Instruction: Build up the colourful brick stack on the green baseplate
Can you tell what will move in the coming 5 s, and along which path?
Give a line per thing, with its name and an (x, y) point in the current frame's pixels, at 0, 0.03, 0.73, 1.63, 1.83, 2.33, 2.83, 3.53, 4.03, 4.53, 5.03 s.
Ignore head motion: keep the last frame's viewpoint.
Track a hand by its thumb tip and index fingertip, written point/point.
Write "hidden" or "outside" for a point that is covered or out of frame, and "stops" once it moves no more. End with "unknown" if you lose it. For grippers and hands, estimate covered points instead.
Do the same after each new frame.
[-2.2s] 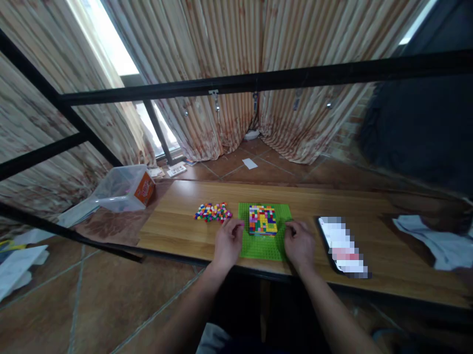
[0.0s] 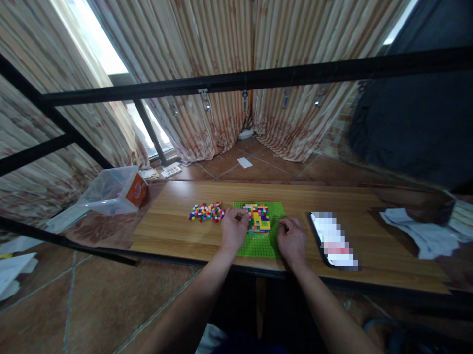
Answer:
small toy brick: hidden hidden hidden hidden (194, 217) (224, 228) (249, 213) (250, 215) (250, 215) hidden hidden
left hand: (247, 215)/(248, 216) (247, 215)/(247, 216) (249, 214)/(245, 214) (200, 225)/(202, 222) (200, 223)/(203, 223) (226, 230)/(229, 229) (250, 218)/(253, 218) (248, 217)/(253, 217) (249, 218)/(254, 218) (251, 222)/(254, 217) (251, 222)/(254, 217)

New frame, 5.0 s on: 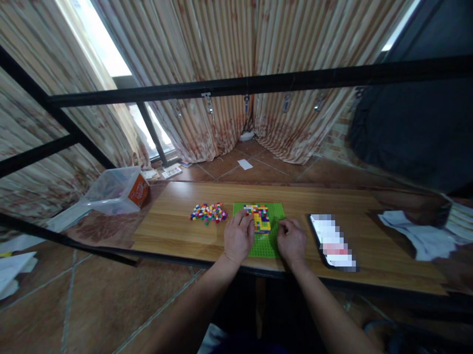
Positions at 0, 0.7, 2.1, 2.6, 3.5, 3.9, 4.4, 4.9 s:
small toy brick: hidden hidden hidden (216, 221) (220, 224) (229, 235) (245, 246) (251, 246)
left hand: (251, 223)/(255, 218) (215, 234)/(218, 226) (217, 225)/(218, 225) (218, 225)/(222, 223) (222, 226)/(223, 224) (232, 237)/(234, 241) (248, 248)/(247, 243) (251, 245)/(253, 240)
right hand: (282, 226)/(276, 225) (282, 226)/(276, 225) (282, 227)/(277, 225) (282, 227)/(277, 225) (282, 227)/(277, 225) (283, 225)/(279, 222) (248, 255)/(241, 245) (249, 251)/(246, 252)

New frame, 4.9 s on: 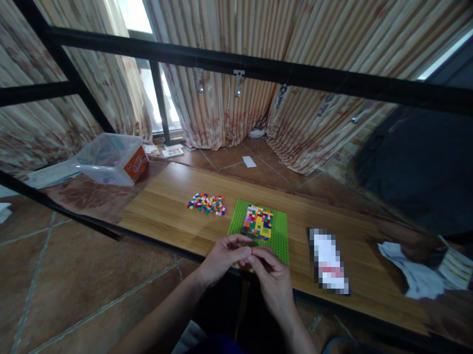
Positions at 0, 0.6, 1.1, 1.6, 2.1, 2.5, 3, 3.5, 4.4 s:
pile of loose colourful bricks: (207, 204) (207, 204) (207, 204) (207, 204) (207, 204) (207, 204) (208, 204) (208, 212) (213, 224)
small toy brick: (251, 251) (246, 215) (249, 215) hidden hidden hidden hidden hidden hidden
left hand: (252, 251)/(253, 244) (245, 216)/(245, 212) (249, 218)/(249, 212) (250, 218)/(249, 213) (243, 224)/(243, 218) (231, 228)/(235, 221) (191, 196)/(191, 188) (207, 202)/(214, 202) (182, 206)/(188, 200)
right hand: (249, 256)/(244, 256) (259, 222)/(258, 219) (258, 219)/(259, 215) (258, 220)/(260, 212) (269, 224)/(276, 215) (267, 237)/(272, 228) (213, 208)/(221, 197) (210, 205)/(209, 198) (225, 238)/(223, 229)

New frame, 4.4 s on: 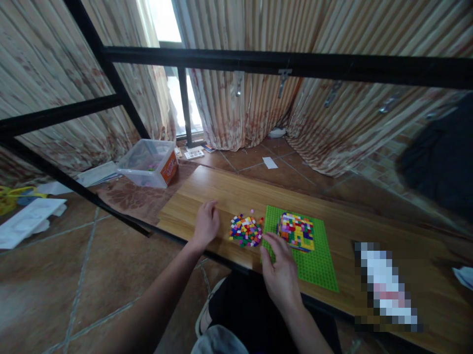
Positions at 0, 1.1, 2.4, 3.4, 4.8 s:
small red brick: hidden (255, 244) (296, 228) hidden hidden
right hand: (265, 247)/(260, 236) (256, 241)/(252, 244) (298, 229)/(298, 224) (307, 234)/(309, 227) (275, 249)/(269, 248)

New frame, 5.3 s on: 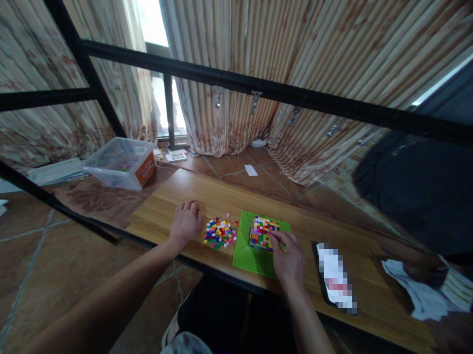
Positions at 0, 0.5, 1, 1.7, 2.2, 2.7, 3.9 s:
small pink brick: (228, 214) (228, 214) (228, 214) (228, 214) (228, 215) hidden (275, 235)
right hand: (273, 234)/(269, 233) (271, 234)/(268, 232) (275, 227)/(278, 222) (271, 228)/(275, 222) (230, 214)/(228, 214) (228, 210)/(225, 213) (280, 236)/(275, 236)

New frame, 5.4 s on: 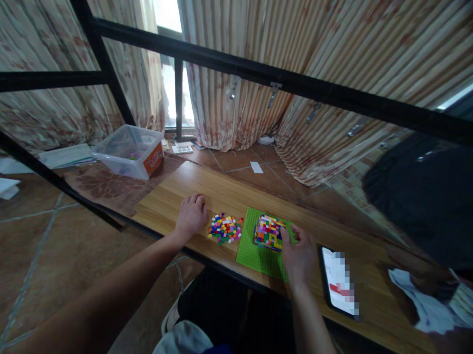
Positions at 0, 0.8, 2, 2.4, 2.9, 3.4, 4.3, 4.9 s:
small dark blue brick: hidden hidden hidden (220, 241) (258, 242) (281, 233) stops
right hand: (286, 228)/(290, 227) (281, 229)/(284, 224) (218, 246)/(221, 247) (221, 244)/(221, 245) (263, 251)/(258, 244) (286, 237)/(282, 235) (285, 234)/(282, 230) (282, 232)/(282, 230)

